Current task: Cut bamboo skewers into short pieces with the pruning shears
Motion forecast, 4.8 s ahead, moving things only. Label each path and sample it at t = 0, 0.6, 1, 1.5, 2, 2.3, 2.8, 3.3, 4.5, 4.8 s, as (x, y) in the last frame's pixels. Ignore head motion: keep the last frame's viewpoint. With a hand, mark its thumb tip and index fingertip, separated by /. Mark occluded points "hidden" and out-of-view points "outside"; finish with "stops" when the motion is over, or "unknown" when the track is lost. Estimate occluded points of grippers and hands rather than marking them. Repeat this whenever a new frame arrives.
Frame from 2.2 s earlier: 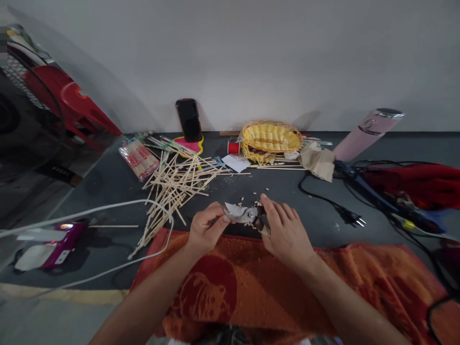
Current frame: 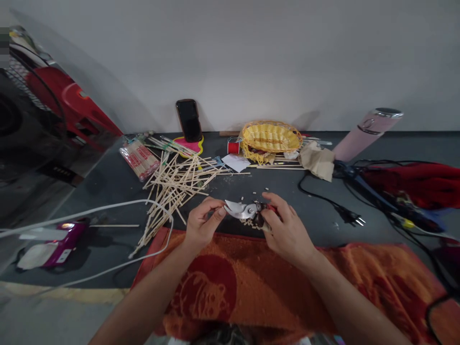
pruning shears with red and cream handles: (260, 214) (257, 216) (260, 212) (259, 214) (256, 216) (260, 211) (258, 213) (258, 213) (279, 201) (281, 204)
left hand: (224, 211)/(227, 210) (226, 213)/(228, 215) (225, 213)/(228, 213) (225, 213)/(227, 213) (224, 213)/(228, 218) (224, 211)/(229, 212) (223, 210)/(228, 212) (224, 210)/(228, 212) (227, 215)/(238, 207) (226, 218)/(239, 211)
right hand: (268, 222)/(260, 216) (264, 221)/(257, 217) (266, 220)/(259, 217) (265, 223)/(259, 216) (260, 223)/(255, 219) (264, 221)/(258, 215) (266, 220)/(259, 213) (268, 217)/(260, 215) (275, 206)/(277, 198) (264, 214)/(256, 213)

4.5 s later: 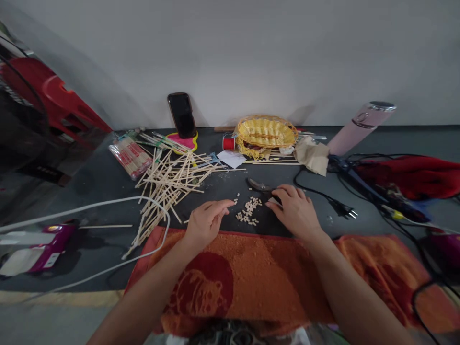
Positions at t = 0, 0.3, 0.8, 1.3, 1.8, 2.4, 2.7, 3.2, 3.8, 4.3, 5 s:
bamboo skewer: (211, 211) (209, 214) (210, 220) (208, 219) (210, 219) (215, 222) stops
left hand: (223, 212)/(234, 204) (222, 215)/(235, 208) (228, 215)/(233, 212) (227, 215)/(232, 213) (228, 216)/(233, 213) (232, 218)/(238, 214) (235, 221)/(239, 218) (238, 224)/(239, 222) (237, 223)/(240, 221) (237, 224)/(239, 221) (239, 228)/(238, 221)
right hand: (271, 201)/(273, 193) (260, 210)/(252, 209) (258, 212)/(250, 211) (256, 218)/(252, 219) (256, 216)/(254, 217) (249, 220)/(247, 219) (248, 220)/(247, 217) (248, 223)/(245, 217) (245, 224)/(241, 224) (245, 224)/(240, 226) (247, 223)/(246, 230)

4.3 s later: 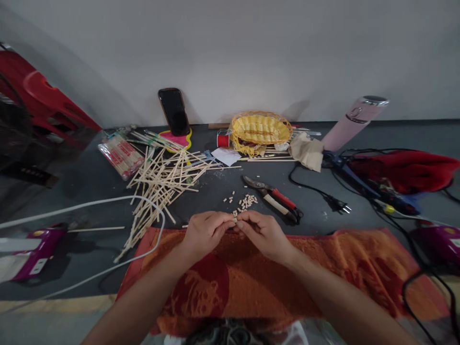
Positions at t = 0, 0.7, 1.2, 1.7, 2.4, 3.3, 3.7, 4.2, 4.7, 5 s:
bamboo skewer: (210, 223) (211, 225) (210, 224) (210, 224) (210, 225) (210, 225) (209, 225) (203, 219) stops
left hand: (231, 222)/(233, 220) (233, 227)/(233, 220) (231, 223)/(230, 222) (231, 224)/(232, 222) (229, 222)/(232, 222) (229, 223)/(231, 223) (229, 223)/(231, 223) (223, 215)/(225, 214) (222, 213)/(224, 212) (220, 212)/(222, 210)
right hand: (239, 223)/(234, 225) (241, 221)/(240, 229) (237, 225)/(236, 226) (237, 224)/(237, 227) (237, 222)/(238, 226) (237, 223)/(237, 226) (238, 223)/(237, 226) (256, 205)/(250, 205) (269, 202)/(273, 198) (270, 195)/(274, 199)

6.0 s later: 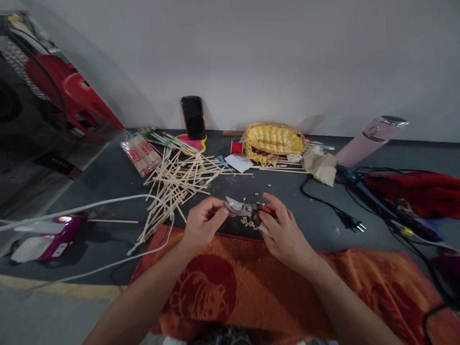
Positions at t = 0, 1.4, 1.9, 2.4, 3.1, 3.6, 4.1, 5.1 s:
bamboo skewer: (213, 215) (218, 216) (218, 217) (219, 216) (220, 214) (220, 222) (219, 215) (220, 215)
left hand: (227, 208)/(229, 211) (230, 210)/(231, 214) (231, 209)/(230, 217) (232, 212)/(233, 216) (234, 212)/(231, 214) (232, 214)/(228, 220) (231, 210)/(228, 217) (233, 210)/(230, 215)
right hand: (265, 227)/(254, 219) (269, 223)/(260, 200) (270, 221)/(260, 201) stops

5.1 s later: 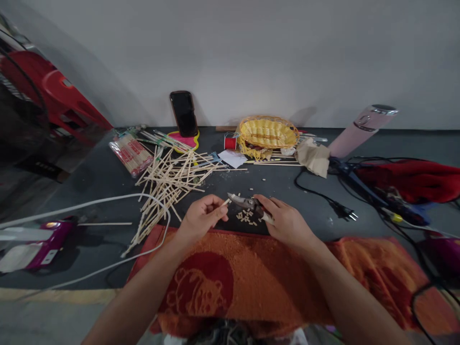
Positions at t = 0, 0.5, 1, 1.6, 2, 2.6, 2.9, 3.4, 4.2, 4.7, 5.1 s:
pruning shears with red and cream handles: (260, 209) (259, 213) (259, 209) (260, 213) (260, 212) (261, 211) (261, 210) (261, 213) (265, 218) (283, 192) (286, 195)
bamboo skewer: (214, 212) (214, 222) (213, 215) (214, 223) (213, 221) (215, 216) (214, 215) (215, 220) (215, 224) (213, 213) (214, 213)
left hand: (226, 206)/(225, 211) (224, 212)/(221, 220) (227, 207)/(224, 212) (224, 213)/(219, 219) (225, 213)/(222, 220) (225, 207)/(224, 213) (226, 207)/(222, 215) (225, 212)/(222, 220) (221, 216)/(216, 231) (221, 207)/(229, 204) (226, 211)/(233, 207)
right hand: (266, 214)/(255, 196) (265, 215)/(252, 198) (268, 215)/(256, 197) (265, 214)/(253, 199) (266, 216)/(253, 198) (267, 215)/(255, 198) (265, 215)/(254, 197) (266, 216)/(253, 199) (272, 215)/(256, 199) (277, 200)/(284, 181) (279, 200)/(286, 186)

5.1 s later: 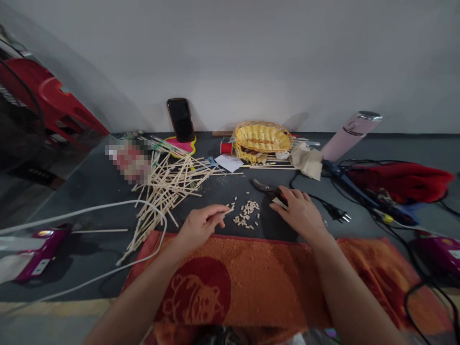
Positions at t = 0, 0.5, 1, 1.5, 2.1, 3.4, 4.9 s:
left hand: (222, 215)/(229, 211) (227, 222)/(234, 220) (230, 224)/(235, 226) (232, 226)/(237, 227) (233, 224)/(234, 224) (231, 222)/(229, 226) (230, 221)/(228, 225)
right hand: (275, 203)/(280, 189) (251, 219)/(247, 221) (246, 225)/(242, 230) (247, 227)/(246, 234) (255, 213)/(251, 212) (260, 211)/(254, 209) (258, 213)/(250, 209)

